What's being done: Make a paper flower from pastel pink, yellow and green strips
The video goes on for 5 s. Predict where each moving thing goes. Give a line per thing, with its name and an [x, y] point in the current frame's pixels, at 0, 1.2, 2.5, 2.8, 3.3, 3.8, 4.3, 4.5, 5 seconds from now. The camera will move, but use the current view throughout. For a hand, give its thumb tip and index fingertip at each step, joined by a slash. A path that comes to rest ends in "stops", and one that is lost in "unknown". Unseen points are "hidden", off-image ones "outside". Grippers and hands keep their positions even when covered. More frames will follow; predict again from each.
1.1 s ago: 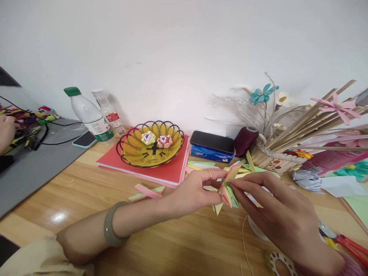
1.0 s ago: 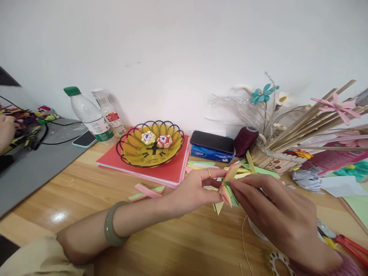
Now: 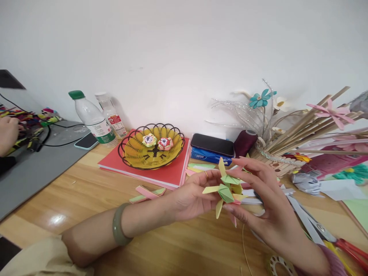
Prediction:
pink, yellow and green woven paper flower: [227, 189] [226, 182] [227, 186] [226, 182] [226, 185] [232, 182] [228, 177] [229, 175] [228, 172]
left hand: [226, 195]/[229, 175] [228, 196]/[217, 172] [219, 173]/[220, 169] [219, 165]/[212, 170] [219, 170]/[223, 167] [230, 187]/[232, 168] [230, 185]/[227, 168] [230, 189]/[228, 166] [224, 180]/[223, 177]
right hand: [226, 197]/[226, 172] [234, 191]/[245, 166] [240, 173]/[235, 173] [241, 178]/[235, 164] [229, 190]/[234, 184] [233, 192]/[242, 190] [238, 190]/[244, 182] [238, 188]/[240, 189] [233, 184]/[233, 184]

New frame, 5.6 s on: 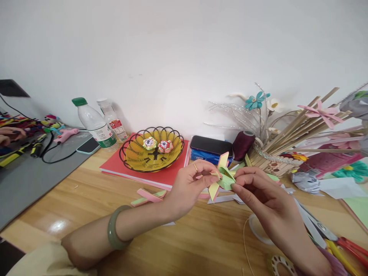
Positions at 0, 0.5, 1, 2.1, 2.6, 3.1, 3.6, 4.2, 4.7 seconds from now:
pink, yellow and green woven paper flower: [224, 178] [224, 180] [225, 186] [223, 185] [226, 192] [228, 190] [227, 181] [221, 178] [220, 182]
left hand: [219, 176]/[218, 177] [217, 170]/[214, 175] [221, 176]/[218, 175] [230, 203]/[228, 174] [221, 212]/[233, 181] [228, 200]/[226, 179] [224, 191]/[224, 168] [220, 187]/[230, 171] [214, 191]/[228, 173]
right hand: [234, 186]/[233, 189] [232, 190]/[234, 170] [223, 194]/[224, 174] [225, 191]/[230, 186] [224, 198]/[239, 194] [225, 198]/[239, 196] [232, 187]/[237, 183] [227, 189]/[231, 191] [228, 187]/[232, 192]

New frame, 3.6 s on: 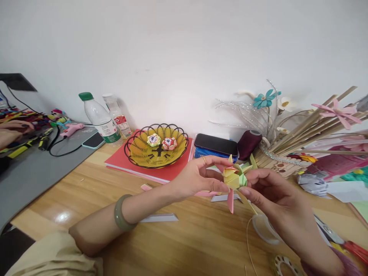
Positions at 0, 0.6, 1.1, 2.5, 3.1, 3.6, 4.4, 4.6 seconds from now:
pink, yellow and green woven paper flower: [234, 179] [227, 177] [226, 181] [236, 174] [232, 178] [236, 180] [230, 181] [225, 187]
left hand: [231, 189]/[231, 166] [226, 185]/[237, 169] [220, 190]/[234, 172] [219, 186]/[222, 176] [218, 186]/[228, 187] [222, 186]/[226, 185] [221, 169]/[217, 168] [222, 169]/[220, 170]
right hand: [239, 186]/[244, 182] [234, 188]/[237, 190] [235, 186]/[238, 191] [247, 173]/[248, 183] [238, 180]/[244, 194] [242, 182]/[245, 192] [257, 168]/[251, 174] [240, 175]/[232, 173]

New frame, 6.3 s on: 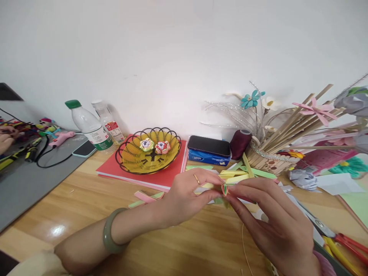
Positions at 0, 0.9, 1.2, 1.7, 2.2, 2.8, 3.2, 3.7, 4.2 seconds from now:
pink, yellow and green woven paper flower: [225, 192] [221, 193] [221, 192] [223, 191] [224, 195] [224, 199] [225, 200] [220, 208] [221, 214]
left hand: [221, 193]/[223, 187] [221, 191]/[222, 188] [221, 191]/[223, 188] [220, 192]/[223, 189] [220, 192]/[221, 196] [219, 198]/[219, 204] [220, 201]/[219, 204] [228, 205]/[216, 189] [218, 182]/[216, 189]
right hand: [231, 195]/[230, 194] [227, 191]/[233, 192] [227, 193]/[235, 194] [226, 195]/[231, 193] [230, 195]/[230, 198] [234, 201]/[233, 208] [233, 202]/[233, 212] [223, 199]/[227, 197] [221, 197]/[230, 195]

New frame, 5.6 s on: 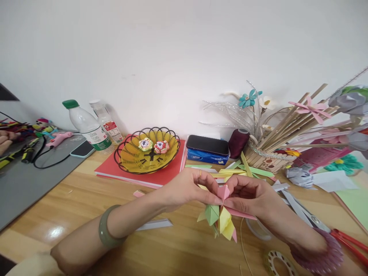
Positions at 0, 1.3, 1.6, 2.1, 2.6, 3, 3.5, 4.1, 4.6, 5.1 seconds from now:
pink, yellow and green woven paper flower: [220, 212] [216, 207] [216, 207] [217, 203] [216, 199] [217, 182] stops
left hand: [224, 207]/[219, 198] [218, 197]/[213, 192] [219, 197]/[213, 192] [221, 191]/[212, 188] [212, 172]/[219, 176] [215, 178]/[211, 174] [217, 189]/[216, 189] [216, 182]/[210, 181] [213, 179]/[208, 181] [212, 177]/[205, 179]
right hand: [223, 201]/[226, 197] [219, 199]/[227, 197] [218, 197]/[228, 199] [218, 191]/[220, 191] [224, 192]/[223, 192] [235, 182]/[234, 179] [220, 189]/[219, 194] [225, 186]/[228, 200] [226, 187]/[230, 202] [226, 187]/[232, 204]

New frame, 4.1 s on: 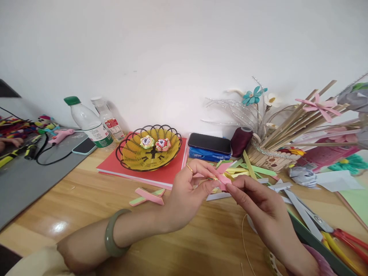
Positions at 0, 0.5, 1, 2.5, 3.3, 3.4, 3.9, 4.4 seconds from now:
pink, yellow and green woven paper flower: [221, 179] [221, 178] [221, 179] [224, 194] [224, 189] [224, 191] [226, 189] [223, 186]
left hand: [219, 181]/[213, 179] [216, 177]/[210, 179] [215, 175]/[208, 177] [223, 181]/[220, 177] [220, 185]/[223, 185] [219, 186]/[223, 188] [224, 190]/[229, 182] [220, 186]/[231, 180]
right hand: [228, 184]/[231, 199] [229, 185]/[232, 200] [229, 186]/[235, 203] [227, 182]/[224, 185] [232, 190]/[231, 189] [231, 192]/[231, 189] [233, 193]/[229, 185] [229, 192]/[226, 184]

